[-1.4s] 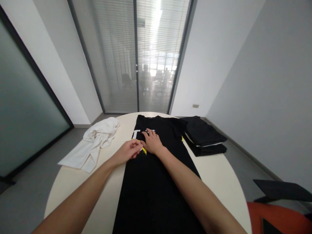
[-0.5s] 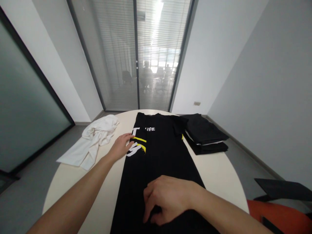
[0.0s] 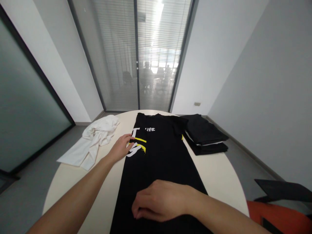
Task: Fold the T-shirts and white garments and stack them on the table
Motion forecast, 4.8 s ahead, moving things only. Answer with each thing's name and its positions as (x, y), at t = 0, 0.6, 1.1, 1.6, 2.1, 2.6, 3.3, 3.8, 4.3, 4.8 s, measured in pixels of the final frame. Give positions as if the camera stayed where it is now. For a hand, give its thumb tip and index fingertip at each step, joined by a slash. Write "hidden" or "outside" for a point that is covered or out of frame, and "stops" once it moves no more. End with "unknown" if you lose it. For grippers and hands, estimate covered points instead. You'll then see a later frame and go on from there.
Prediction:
left hand: (134, 143)/(135, 140) (134, 143)/(135, 139) (134, 143)/(135, 138) (134, 143)/(135, 138) (137, 143)/(138, 136) (141, 150)/(140, 138) stops
right hand: (141, 218)/(135, 220) outside/(143, 232) outside outside/(143, 233) unknown

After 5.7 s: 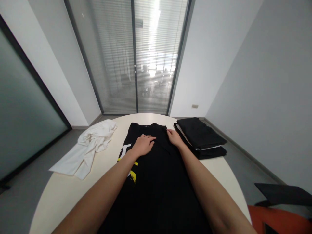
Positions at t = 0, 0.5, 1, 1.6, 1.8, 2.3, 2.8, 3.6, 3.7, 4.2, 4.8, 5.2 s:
black T-shirt with white and yellow print: (154, 179) (154, 178) (154, 177) (153, 178) (153, 179) (152, 181) (154, 179) (147, 176) (147, 178) (147, 178) (148, 177) (151, 178)
left hand: (154, 142)/(156, 138) (151, 138)/(154, 140) (155, 146)/(156, 139) (156, 148)/(156, 139) (157, 148)/(156, 139) (157, 145)/(155, 137) (131, 133)/(131, 128) (145, 135)/(146, 133) (162, 152)/(161, 151) (183, 204)/(183, 203) (173, 189)/(174, 176) (132, 147)/(129, 138)
right hand: (168, 131)/(165, 130) (168, 131)/(166, 130) (168, 132)/(169, 134) (168, 139)/(174, 144) (169, 137)/(174, 143) (170, 144)/(173, 145) (169, 144)/(174, 147) (170, 140)/(171, 136) (171, 141)/(172, 137) (175, 141)/(173, 139) (174, 141)/(172, 138) (170, 140)/(172, 141)

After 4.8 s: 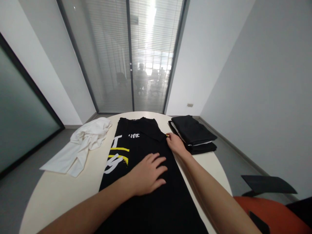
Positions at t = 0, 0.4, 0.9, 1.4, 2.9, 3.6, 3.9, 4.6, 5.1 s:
black T-shirt with white and yellow print: (142, 173) (145, 173) (145, 174) (141, 174) (134, 178) stops
left hand: (164, 181)/(166, 170) (127, 144)/(124, 135) (131, 146)/(129, 135) unknown
right hand: (168, 137)/(166, 135) (164, 137)/(166, 138) (163, 136)/(166, 135) (146, 133)/(148, 131) (140, 145)/(136, 141) (143, 146)/(139, 141) stops

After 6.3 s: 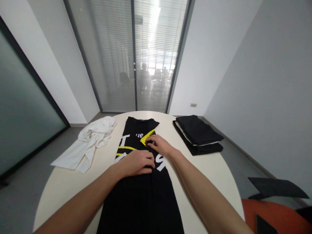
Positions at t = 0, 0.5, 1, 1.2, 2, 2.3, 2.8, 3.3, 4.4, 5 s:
black T-shirt with white and yellow print: (142, 175) (141, 175) (141, 175) (139, 175) (139, 170) (138, 170) (137, 170) (138, 171) (138, 173) (139, 171)
left hand: (152, 170)/(154, 170) (162, 183)/(161, 184) (155, 183)/(159, 186) (148, 183)/(154, 187) (148, 211)/(153, 213) (147, 221)/(152, 219) (143, 229)/(146, 233) (150, 209)/(151, 204) (144, 163)/(142, 144) (141, 146)/(141, 140)
right hand: (148, 144)/(145, 141) (148, 144)/(145, 141) (148, 144)/(145, 142) (148, 144)/(144, 140) (143, 138)/(142, 136) (142, 135)/(142, 134) (142, 135)/(141, 135) (142, 136)/(140, 135) (143, 140)/(140, 134) (157, 127)/(157, 123)

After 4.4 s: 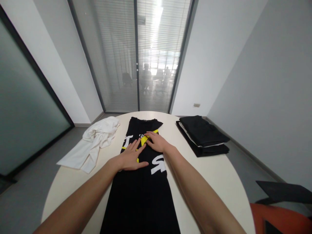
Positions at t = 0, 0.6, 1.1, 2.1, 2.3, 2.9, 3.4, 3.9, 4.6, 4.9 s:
black T-shirt with white and yellow print: (142, 174) (142, 172) (143, 168) (142, 169) (141, 170) (141, 174) (156, 186) (157, 183) (158, 178) (158, 179)
left hand: (149, 164)/(146, 145) (145, 147)/(145, 141) (145, 148)/(145, 138) (133, 136)/(132, 130) (125, 138)/(123, 134) (126, 149)/(123, 147) (144, 164)/(140, 163) (158, 164)/(162, 153) stops
right hand: (147, 141)/(144, 135) (161, 128)/(161, 124) (162, 121)/(162, 121) (155, 127)/(159, 124) (155, 136)/(161, 139) (159, 156)/(166, 161) (173, 171)/(185, 174) (171, 130)/(171, 130) (166, 122)/(164, 122) (163, 125)/(163, 122)

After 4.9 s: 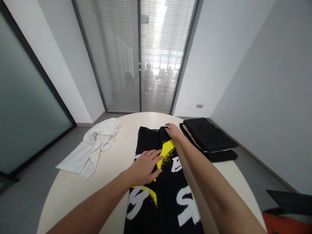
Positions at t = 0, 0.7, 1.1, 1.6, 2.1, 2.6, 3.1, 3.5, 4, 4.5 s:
black T-shirt with white and yellow print: (161, 186) (161, 186) (160, 185) (160, 187) (162, 195) (161, 195) (159, 193) (159, 192) (159, 185) (158, 178)
left hand: (161, 171)/(165, 158) (162, 173)/(165, 156) (161, 169)/(162, 154) (150, 156)/(155, 150) (151, 160)/(156, 160) (155, 158)/(156, 155) (143, 146)/(142, 141) (140, 147)/(142, 143) (140, 142)/(142, 138) (142, 138)/(143, 134)
right hand: (166, 128)/(166, 125) (148, 132)/(149, 130) (149, 128)/(148, 128) (157, 129)/(154, 128) (161, 162)/(158, 159) (159, 161)/(156, 146) (172, 142)/(173, 138) (173, 143)/(174, 144) (171, 139)/(172, 139) (171, 135)/(172, 133)

